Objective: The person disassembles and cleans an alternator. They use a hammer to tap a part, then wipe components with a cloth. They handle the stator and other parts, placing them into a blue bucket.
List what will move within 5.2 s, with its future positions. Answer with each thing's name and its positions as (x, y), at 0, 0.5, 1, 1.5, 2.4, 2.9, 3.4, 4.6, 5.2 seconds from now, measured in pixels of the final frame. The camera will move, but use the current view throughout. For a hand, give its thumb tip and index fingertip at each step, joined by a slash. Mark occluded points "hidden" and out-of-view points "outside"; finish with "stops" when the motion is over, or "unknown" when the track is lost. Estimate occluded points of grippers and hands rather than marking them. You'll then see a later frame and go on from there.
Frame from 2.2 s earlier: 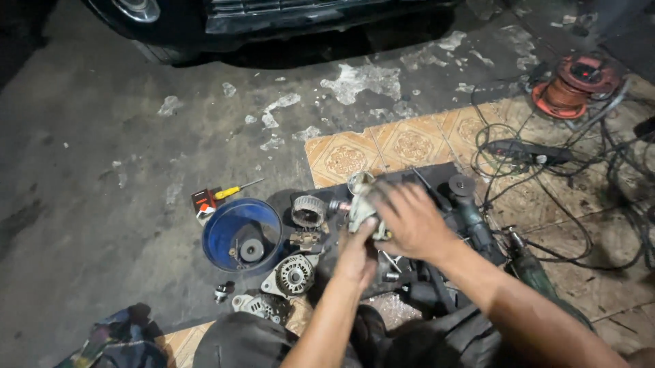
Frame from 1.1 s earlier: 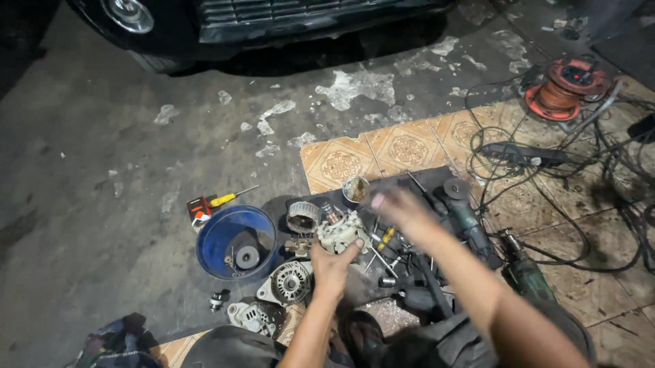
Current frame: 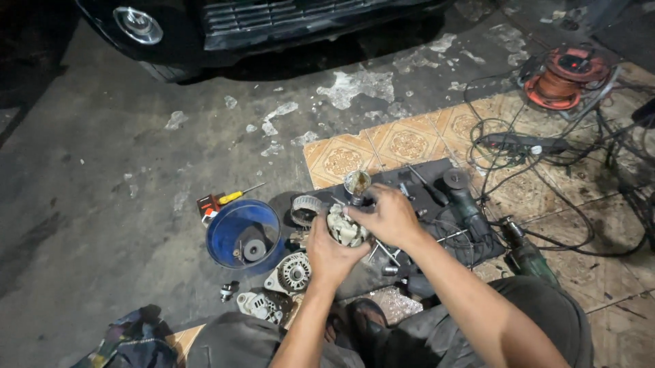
small off-white rectifier and regulator assembly: (346, 226) (341, 216) (352, 255) (356, 236) (362, 252) stops
slotted silver alternator housing: (293, 273) (293, 273) (293, 273) (297, 258) (312, 205) (333, 214) (321, 208) (313, 211) (251, 239)
left hand: (368, 243)/(331, 211) (306, 193)/(323, 209) (286, 217)/(287, 227) (303, 276)/(300, 274) (301, 196)/(293, 197) (278, 194)/(317, 184) (293, 197)/(315, 184) (313, 201)/(312, 180) (271, 218)/(252, 222)
right hand: (349, 213)/(366, 207) (331, 223)/(346, 200) (360, 261)/(363, 260) (349, 245)/(361, 231) (325, 192)/(324, 191) (326, 190)/(323, 159) (355, 190)/(368, 162) (353, 253)/(346, 206) (359, 248)/(358, 225)

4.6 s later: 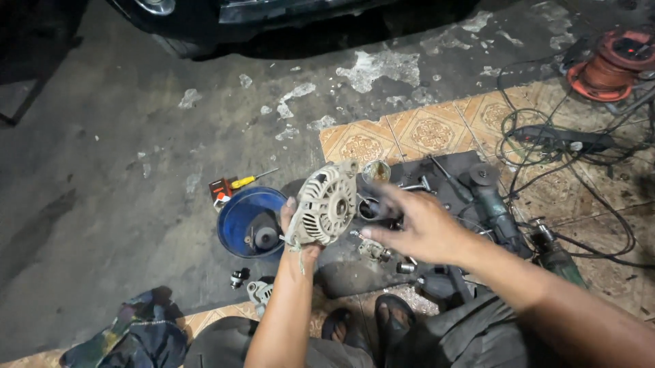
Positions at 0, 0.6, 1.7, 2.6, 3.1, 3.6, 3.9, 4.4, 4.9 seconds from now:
slotted silver alternator housing: (326, 204) (262, 226) (262, 236) stops
stator ring with attached rectifier: (316, 194) (316, 194) (328, 190) (393, 192) (352, 203) (348, 203) (348, 205) (360, 224) (355, 196)
left hand: (327, 195)/(326, 172) (282, 207)/(264, 210) (322, 197)/(313, 180) (373, 248)/(380, 217) (345, 214)/(357, 209) (336, 229)/(350, 209) (333, 232)/(349, 208) (348, 241)/(346, 200) (349, 230)/(340, 199)
right hand: (366, 253)/(361, 203) (372, 246)/(372, 221) (387, 227)/(388, 193) (400, 185)/(398, 175) (415, 231)/(410, 231) (392, 258)/(379, 237) (404, 251)/(389, 242) (381, 251)/(385, 181) (344, 244)/(380, 181)

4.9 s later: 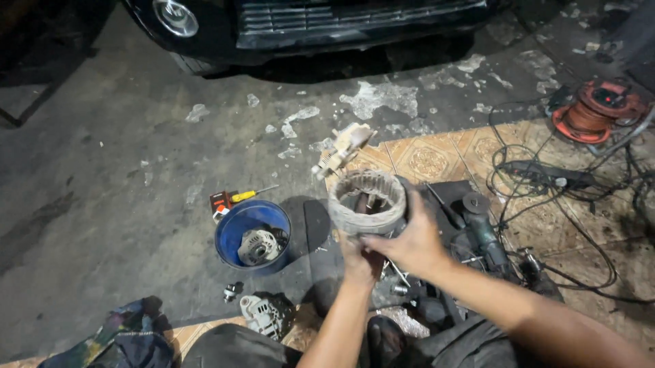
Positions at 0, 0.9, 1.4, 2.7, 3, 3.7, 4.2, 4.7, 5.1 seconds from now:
stator ring with attached rectifier: (366, 200) (348, 207) (351, 214) (372, 208) (367, 209) (388, 251) (387, 226) (424, 197) (387, 230)
left hand: (356, 236)/(348, 208) (310, 223)/(341, 207) (305, 219)/(339, 198) (330, 214)/(360, 202) (327, 212)/(357, 200) (351, 266)/(375, 223) (386, 258)/(360, 210) (355, 233)/(350, 217) (378, 236)/(390, 226)
right hand: (353, 244)/(389, 190) (350, 291)/(342, 246) (378, 258)/(381, 198) (382, 285)/(380, 227) (401, 285)/(383, 225) (425, 268)/(431, 226) (419, 260)/(425, 192) (464, 220)/(431, 177) (425, 242)/(390, 212)

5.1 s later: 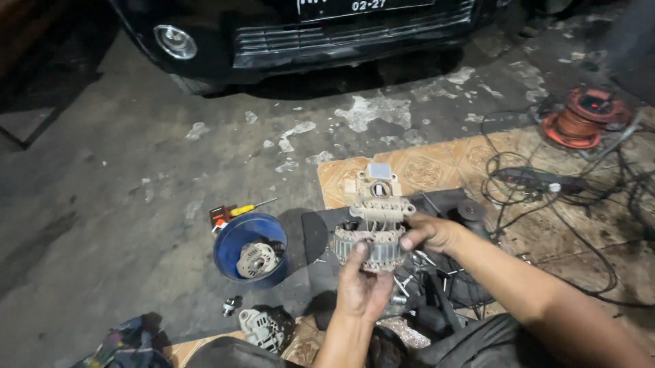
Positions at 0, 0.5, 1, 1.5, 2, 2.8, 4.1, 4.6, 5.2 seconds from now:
stator ring with attached rectifier: (372, 240) (345, 233) (343, 234) (344, 232) (347, 241) (350, 237) (346, 237) (344, 234) (364, 225)
left hand: (362, 247)/(374, 236) (339, 240)/(346, 236) (336, 245)/(344, 238) (334, 243)/(337, 234) (339, 262)/(346, 235) (314, 232)/(334, 225) (315, 234)/(328, 225) (305, 233)/(329, 241) (331, 233)/(350, 227)
right hand: (410, 250)/(376, 222) (377, 255)/(369, 204) (345, 266)/(332, 215) (391, 250)/(373, 205) (371, 252)/(369, 221) (371, 247)/(367, 223) (381, 242)/(376, 221) (372, 216)/(383, 212) (382, 247)/(381, 202)

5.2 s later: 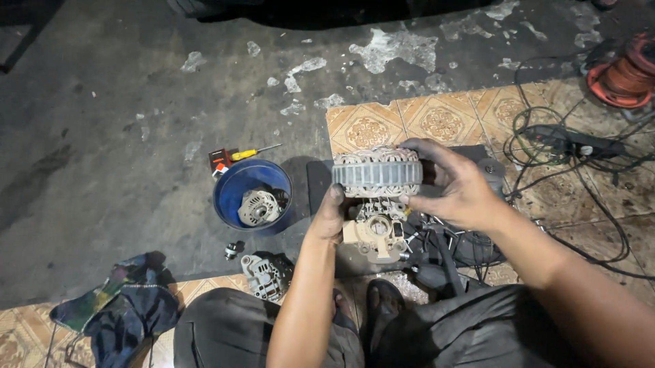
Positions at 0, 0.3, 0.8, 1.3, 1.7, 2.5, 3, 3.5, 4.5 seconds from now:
stator ring with attached rectifier: (377, 179) (380, 192) (364, 178) (367, 183) (355, 182) (397, 167) (367, 189) (355, 188) (362, 190)
left hand: (339, 185)/(360, 180) (349, 202)/(360, 165) (334, 179)/(352, 164) (341, 199)/(351, 168) (324, 187)/(336, 173) (343, 164)/(385, 180) (325, 186)/(355, 175) (325, 190)/(353, 179) (328, 194)/(362, 182)
right hand: (396, 205)/(399, 154) (405, 214)/(405, 163) (403, 239)/(395, 204) (375, 285)/(358, 230) (404, 249)/(387, 216) (419, 149)/(408, 131) (404, 156)/(410, 156) (388, 196)/(367, 170) (370, 234)/(378, 168)

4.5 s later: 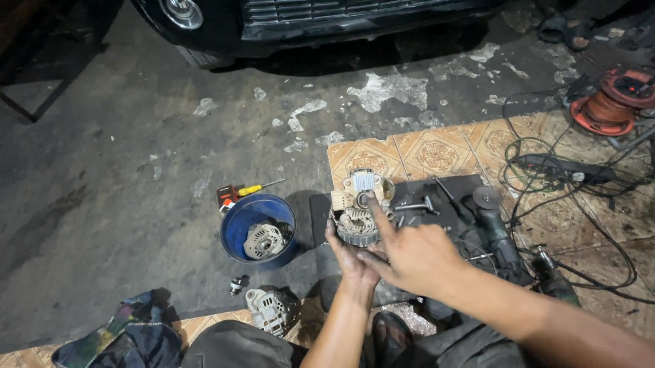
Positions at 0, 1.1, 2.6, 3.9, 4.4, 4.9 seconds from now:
stator ring with attached rectifier: (359, 220) (357, 222) (351, 222) (355, 215) (386, 222) (372, 233)
left hand: (327, 224)/(359, 212) (317, 220)/(353, 205) (335, 237)/(343, 198) (325, 220)/(334, 203) (345, 207)/(359, 213) (343, 216)/(356, 216)
right hand: (367, 261)/(372, 198) (396, 196)/(399, 167) (417, 213)/(415, 197) (398, 252)/(392, 227) (400, 206)/(395, 197) (408, 201)/(401, 183)

